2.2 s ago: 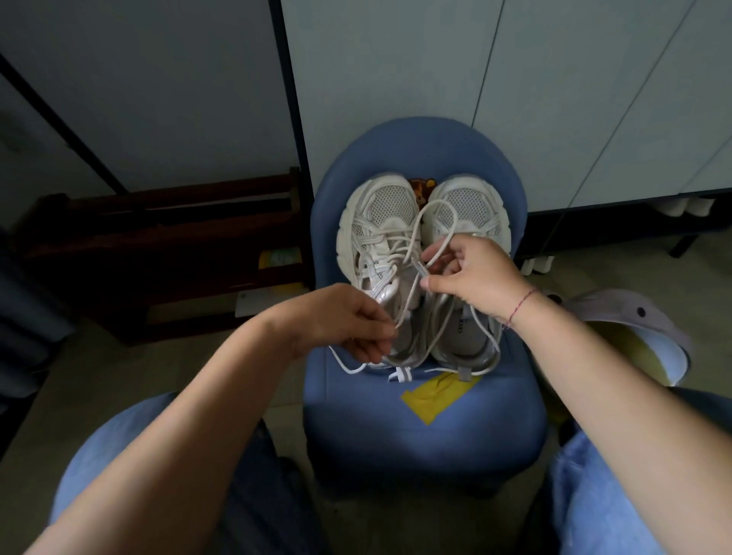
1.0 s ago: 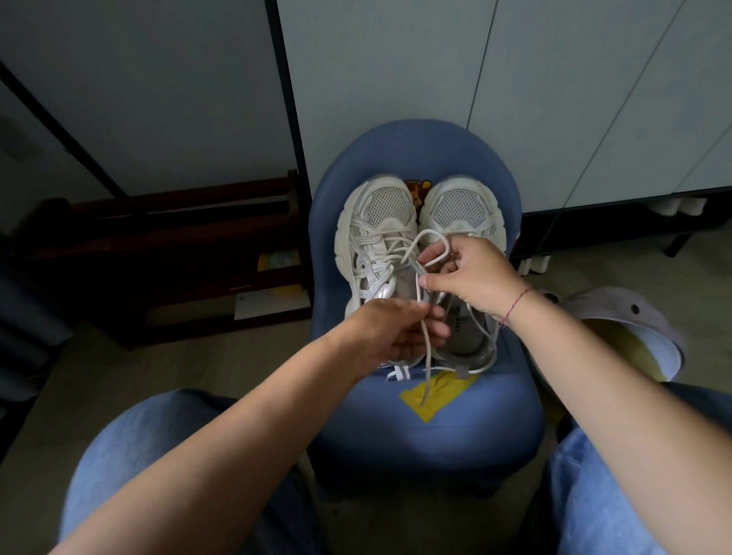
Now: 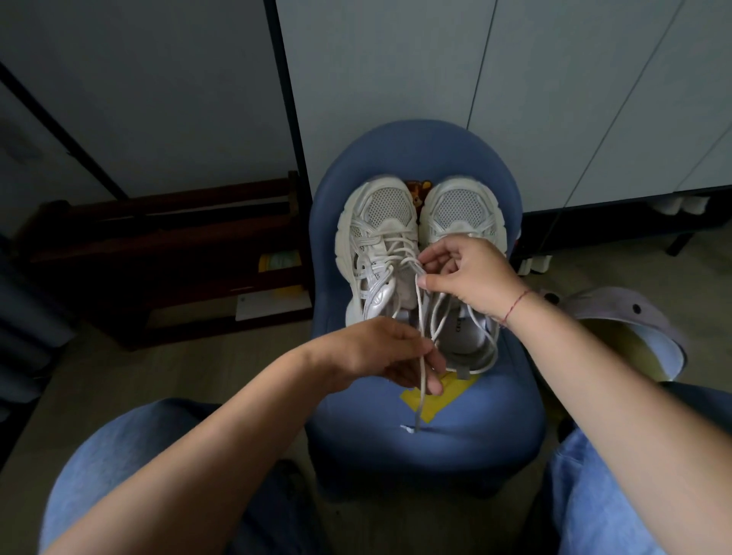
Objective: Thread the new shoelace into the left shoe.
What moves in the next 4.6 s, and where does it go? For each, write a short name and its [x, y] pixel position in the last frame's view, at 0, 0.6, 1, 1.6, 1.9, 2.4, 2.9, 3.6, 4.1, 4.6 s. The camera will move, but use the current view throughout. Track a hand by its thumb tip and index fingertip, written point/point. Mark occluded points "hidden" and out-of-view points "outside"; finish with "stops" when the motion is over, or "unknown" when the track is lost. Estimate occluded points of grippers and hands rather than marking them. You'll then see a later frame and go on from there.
white shoelace: [415, 275] [394, 283] [402, 277] [403, 275] [396, 254] [388, 252] [390, 253] [392, 255] [394, 259] [394, 266]
left hand: [431, 342]/[442, 368] [398, 297]/[405, 328] [394, 286]/[405, 316] [392, 281]/[407, 312] [385, 283]/[403, 299] [371, 270]/[371, 271] [380, 269]/[376, 273] [383, 274]/[372, 281] [382, 278]/[378, 279] [388, 278]/[375, 283]
right hand: [416, 282]/[420, 262] [392, 289]/[392, 295] [414, 260]/[408, 269] [408, 264]/[394, 267] [438, 232]/[423, 235] [397, 297]/[379, 282] [392, 295]/[379, 278] [390, 300]/[375, 281] [392, 295]/[379, 282] [384, 294]/[376, 299]

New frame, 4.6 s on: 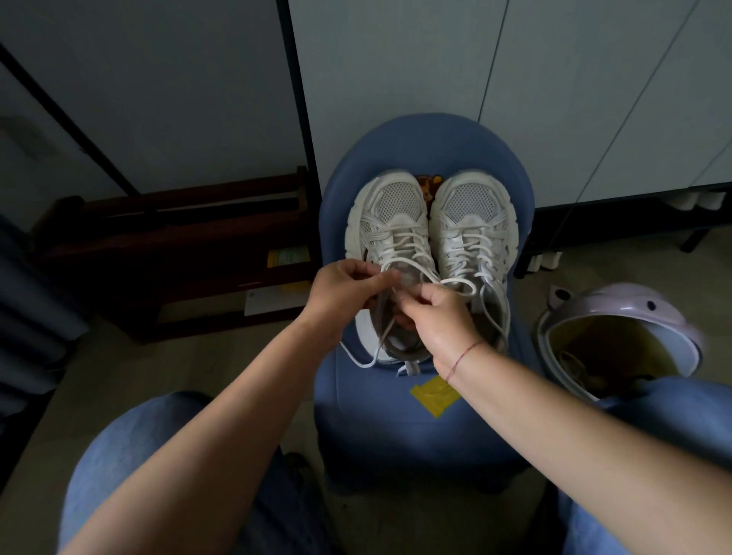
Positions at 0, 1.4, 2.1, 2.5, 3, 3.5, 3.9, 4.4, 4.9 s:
white shoelace: [405, 261] [401, 262] [400, 265] [399, 266] [446, 259] [430, 228] [459, 252] [460, 244] [436, 252]
left hand: [399, 273]/[385, 278] [387, 267]/[384, 275] [389, 269]/[386, 274] [389, 268]/[385, 274] [429, 254]/[443, 243] [402, 223]/[401, 234] [461, 269]/[450, 262] [455, 266]/[453, 273] [415, 266]/[425, 281]
right hand: [394, 289]/[386, 294] [390, 308]/[392, 323] [415, 294]/[409, 284] [396, 284]/[401, 295] [447, 268]/[435, 281] [471, 260]/[457, 269] [487, 231]/[476, 238] [456, 261]/[446, 257] [447, 263]/[449, 255]

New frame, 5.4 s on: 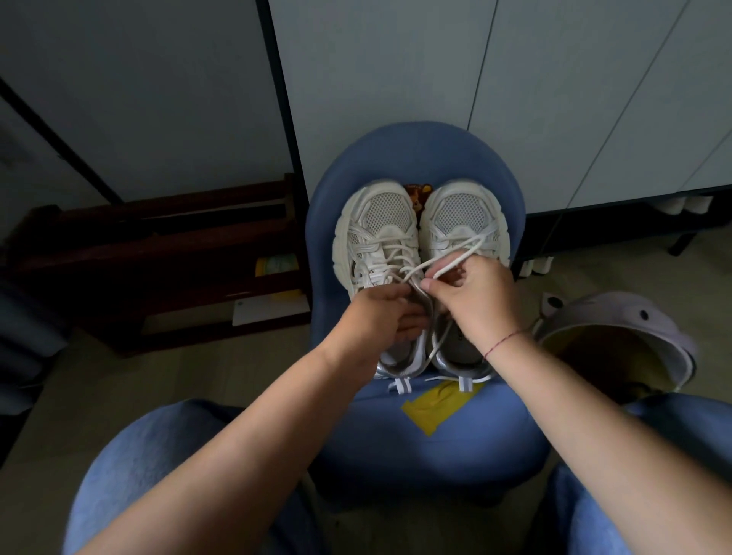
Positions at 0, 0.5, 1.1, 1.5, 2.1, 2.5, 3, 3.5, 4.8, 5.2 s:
white shoelace: [416, 269] [414, 273] [413, 275] [415, 279] [414, 278] [416, 285] [419, 285] [402, 270] [391, 265] [391, 265]
left hand: [401, 305]/[424, 296] [417, 299]/[423, 293] [420, 299]/[424, 303] [421, 344]/[423, 346] [428, 319]/[435, 326] [442, 377]/[449, 388] [442, 354]/[446, 368] [401, 285]/[400, 314] [374, 250]/[379, 256] [364, 248]/[368, 255]
right hand: [421, 279]/[426, 276] [425, 278]/[430, 282] [423, 284]/[430, 284] [426, 293]/[426, 285] [423, 293]/[424, 284] [421, 293]/[425, 276] [421, 293]/[423, 278] [429, 271]/[426, 264] [392, 251]/[402, 250] [401, 243]/[409, 248]

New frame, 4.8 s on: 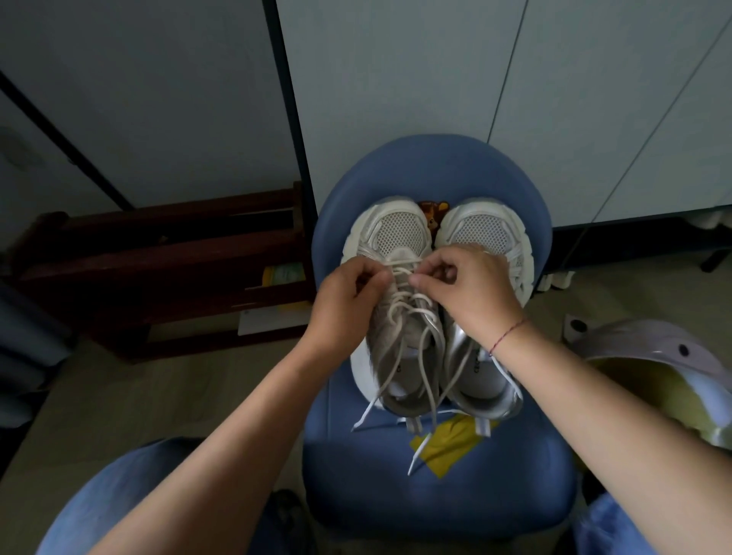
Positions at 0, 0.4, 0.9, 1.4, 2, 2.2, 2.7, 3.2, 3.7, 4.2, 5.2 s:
left hand: [385, 273]/[390, 282] [374, 271]/[378, 279] [406, 296]/[409, 282] [397, 291]/[407, 279] [385, 278]/[394, 288] [378, 278]/[390, 285] [387, 284]/[387, 280] [383, 288]/[378, 283] [389, 293]/[386, 289] [389, 294]/[385, 287] [382, 295]/[380, 298]
right hand: [404, 276]/[415, 275] [414, 267]/[422, 273] [411, 288]/[407, 272] [416, 282]/[423, 284] [429, 278]/[432, 283] [428, 278]/[433, 283] [416, 281]/[423, 283] [433, 275]/[429, 269] [421, 277]/[426, 280] [417, 280]/[418, 275] [432, 287]/[434, 292]

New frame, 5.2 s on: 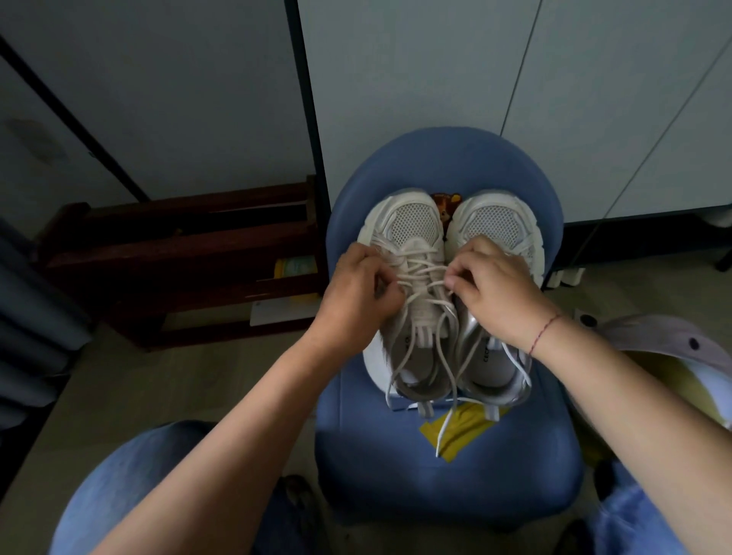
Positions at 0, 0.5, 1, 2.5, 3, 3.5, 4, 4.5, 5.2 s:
left hand: [395, 284]/[393, 286] [393, 280]/[399, 283] [404, 285]/[399, 287] [371, 279]/[379, 294] [414, 301]/[402, 293] [391, 285]/[389, 295] [396, 294]/[396, 296] [399, 295]/[394, 306] [388, 283]/[387, 305]
right hand: [443, 276]/[445, 282] [434, 279]/[434, 278] [425, 281]/[426, 283] [443, 280]/[449, 286] [417, 311]/[423, 297] [425, 294]/[432, 297] [422, 301]/[425, 290] [421, 304]/[428, 300] [422, 298]/[433, 302]

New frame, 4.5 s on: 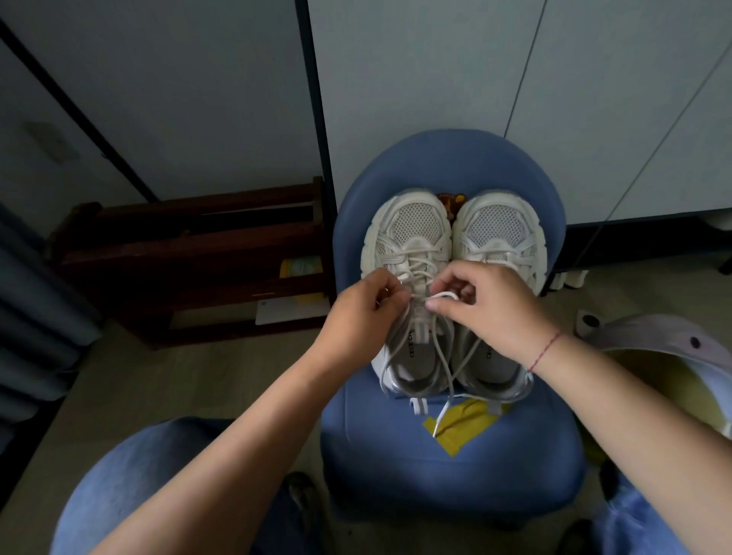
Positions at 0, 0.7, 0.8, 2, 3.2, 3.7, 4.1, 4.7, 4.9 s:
white shoelace: [419, 292] [418, 292] [418, 292] [415, 297] [429, 302] [434, 302] [434, 306] [430, 310] [429, 311]
left hand: [405, 291]/[400, 302] [394, 280]/[393, 301] [388, 280]/[390, 301] [381, 261]/[397, 284] [415, 247]/[386, 267] [413, 246]/[384, 265] stops
right hand: [426, 300]/[433, 296] [428, 295]/[438, 298] [433, 290]/[443, 297] [428, 318]/[427, 334] [401, 350]/[399, 364] [439, 353]/[450, 349] [430, 380]/[432, 401] [432, 386]/[431, 392] [420, 361]/[416, 369]

